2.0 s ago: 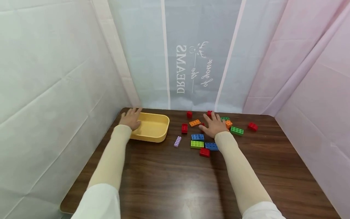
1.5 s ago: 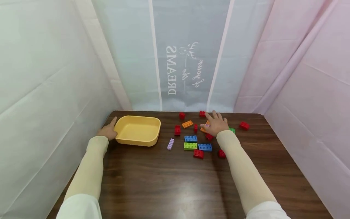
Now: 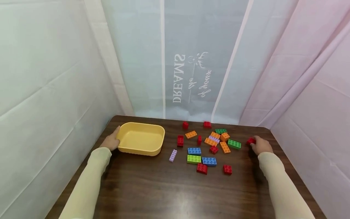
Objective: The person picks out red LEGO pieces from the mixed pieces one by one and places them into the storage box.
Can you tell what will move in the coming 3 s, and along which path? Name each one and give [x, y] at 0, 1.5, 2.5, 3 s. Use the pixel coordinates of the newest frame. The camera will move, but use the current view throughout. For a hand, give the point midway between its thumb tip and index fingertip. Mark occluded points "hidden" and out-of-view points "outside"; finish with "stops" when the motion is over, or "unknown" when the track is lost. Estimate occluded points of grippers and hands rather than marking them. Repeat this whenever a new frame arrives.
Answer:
red LEGO brick: [251, 141] [153, 120] [136, 134] [136, 134]
left hand: [118, 133] [126, 135] stops
right hand: [257, 142] [156, 121] [140, 136] [140, 134]

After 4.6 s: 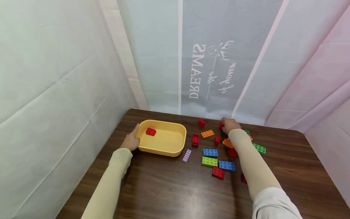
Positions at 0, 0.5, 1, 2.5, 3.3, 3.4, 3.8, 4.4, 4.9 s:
red LEGO brick: [221, 125] [221, 122] [216, 121] [173, 124] [153, 129] [152, 129] [143, 136] [142, 140] [142, 140]
right hand: [227, 128] [225, 125] [219, 124] [176, 126] [157, 131] [155, 131] [148, 137] [147, 141] [147, 142]

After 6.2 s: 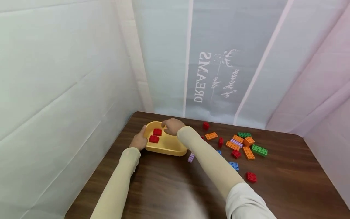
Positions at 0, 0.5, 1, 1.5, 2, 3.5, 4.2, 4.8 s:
red LEGO brick: hidden [224, 174] [224, 174] [222, 174] [219, 174] [200, 143] [183, 140] [172, 138]
right hand: [165, 130] [196, 134] [228, 153] [225, 180] [221, 179] [202, 147] [185, 144] [174, 141]

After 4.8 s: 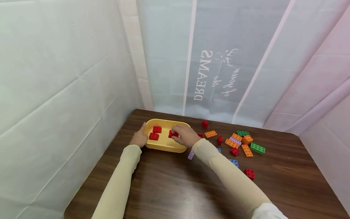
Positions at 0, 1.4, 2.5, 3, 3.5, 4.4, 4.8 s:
red LEGO brick: [173, 134] [152, 136] [150, 139] stops
right hand: [175, 137] [154, 139] [154, 141] [156, 137] [158, 131] [159, 138] [158, 138]

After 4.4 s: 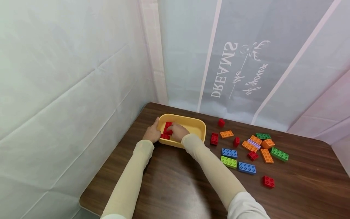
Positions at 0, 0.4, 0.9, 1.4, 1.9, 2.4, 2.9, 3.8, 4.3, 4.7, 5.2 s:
right hand: [172, 134] [171, 134] [170, 138] [173, 138] [173, 128] [172, 129] [172, 134] [175, 138] [175, 131] [188, 127] [223, 131]

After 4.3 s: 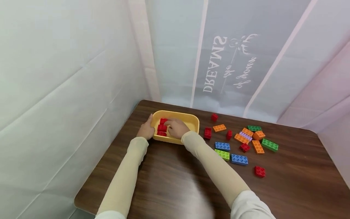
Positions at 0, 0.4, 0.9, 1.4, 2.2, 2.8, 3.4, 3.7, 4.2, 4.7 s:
small red LEGO brick: [244, 148] [244, 148] [244, 148] [244, 148] [244, 148] [245, 147] [245, 143] [245, 142] [242, 138] [239, 133]
right hand: [169, 127] [181, 122] [215, 125] [247, 140] [247, 148] [246, 149] [247, 145] [248, 143] [245, 139] [241, 135]

